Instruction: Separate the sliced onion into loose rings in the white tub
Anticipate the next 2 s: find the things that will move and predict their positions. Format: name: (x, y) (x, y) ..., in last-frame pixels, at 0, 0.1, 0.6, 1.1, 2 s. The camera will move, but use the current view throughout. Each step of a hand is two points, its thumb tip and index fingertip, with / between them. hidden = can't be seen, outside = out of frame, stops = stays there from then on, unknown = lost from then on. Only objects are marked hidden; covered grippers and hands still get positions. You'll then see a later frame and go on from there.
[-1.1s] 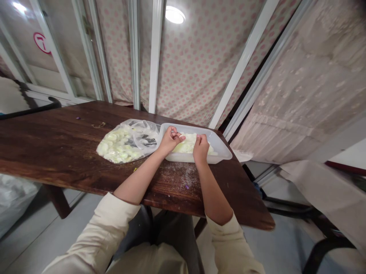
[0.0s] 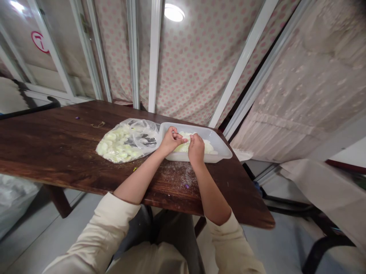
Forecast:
left hand: (188, 141)/(177, 133) (187, 140)/(176, 133) (187, 140)/(177, 132) (187, 141)/(176, 134) (188, 137)/(187, 141)

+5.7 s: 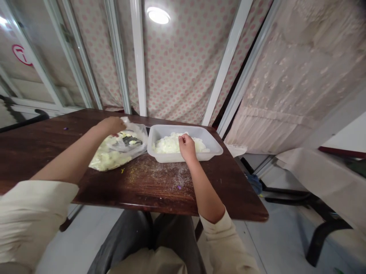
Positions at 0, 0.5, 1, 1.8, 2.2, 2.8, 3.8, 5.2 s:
left hand: (130, 129)/(125, 130) (179, 139)/(176, 146) (178, 139)/(177, 144) (177, 138)/(171, 144) (178, 139)/(172, 145) (176, 139)/(169, 143) (173, 140)/(175, 138) (175, 139)/(172, 142)

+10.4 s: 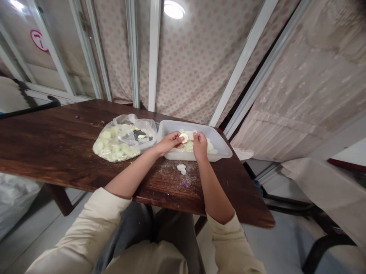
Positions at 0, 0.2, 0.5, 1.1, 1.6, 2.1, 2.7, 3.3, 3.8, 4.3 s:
right hand: (194, 133)/(195, 139) (192, 133)/(191, 137) (188, 134)/(188, 141) (186, 136)/(186, 140) (191, 134)/(191, 140) (187, 135)/(188, 141) (188, 135)/(187, 138) (191, 133)/(190, 137) (191, 134)/(191, 140) (187, 135)/(188, 141)

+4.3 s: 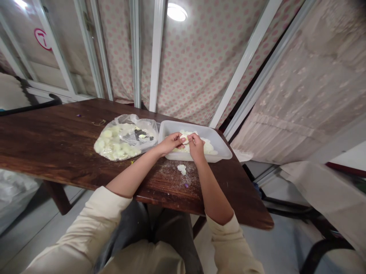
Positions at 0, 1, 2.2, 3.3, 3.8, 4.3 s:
right hand: (188, 135)/(188, 142) (193, 133)/(192, 136) (195, 133)/(194, 139) (198, 133)/(195, 138) (188, 135)/(188, 141) (192, 134)/(190, 137)

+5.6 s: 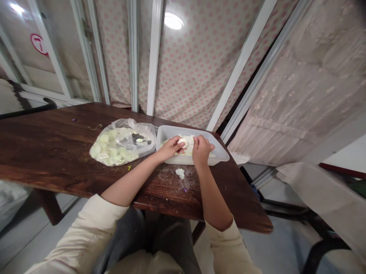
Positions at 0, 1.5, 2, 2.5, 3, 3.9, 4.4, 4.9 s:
thick onion slice: (182, 143) (182, 143) (183, 144) (183, 144) (181, 144) (181, 144) (174, 139) (175, 141)
left hand: (187, 143)/(183, 145) (187, 141)/(184, 145) (187, 143)/(185, 147) (187, 143)/(185, 148) (186, 141)/(184, 147) (186, 142)/(183, 147) (176, 133)/(175, 139) (178, 135)/(177, 141)
right hand: (194, 137)/(193, 142) (189, 139)/(188, 141) (187, 140)/(187, 146) (188, 139)/(187, 147) (193, 138)/(193, 141) (194, 138)/(194, 139) (182, 165)/(176, 164) (180, 178)/(178, 171)

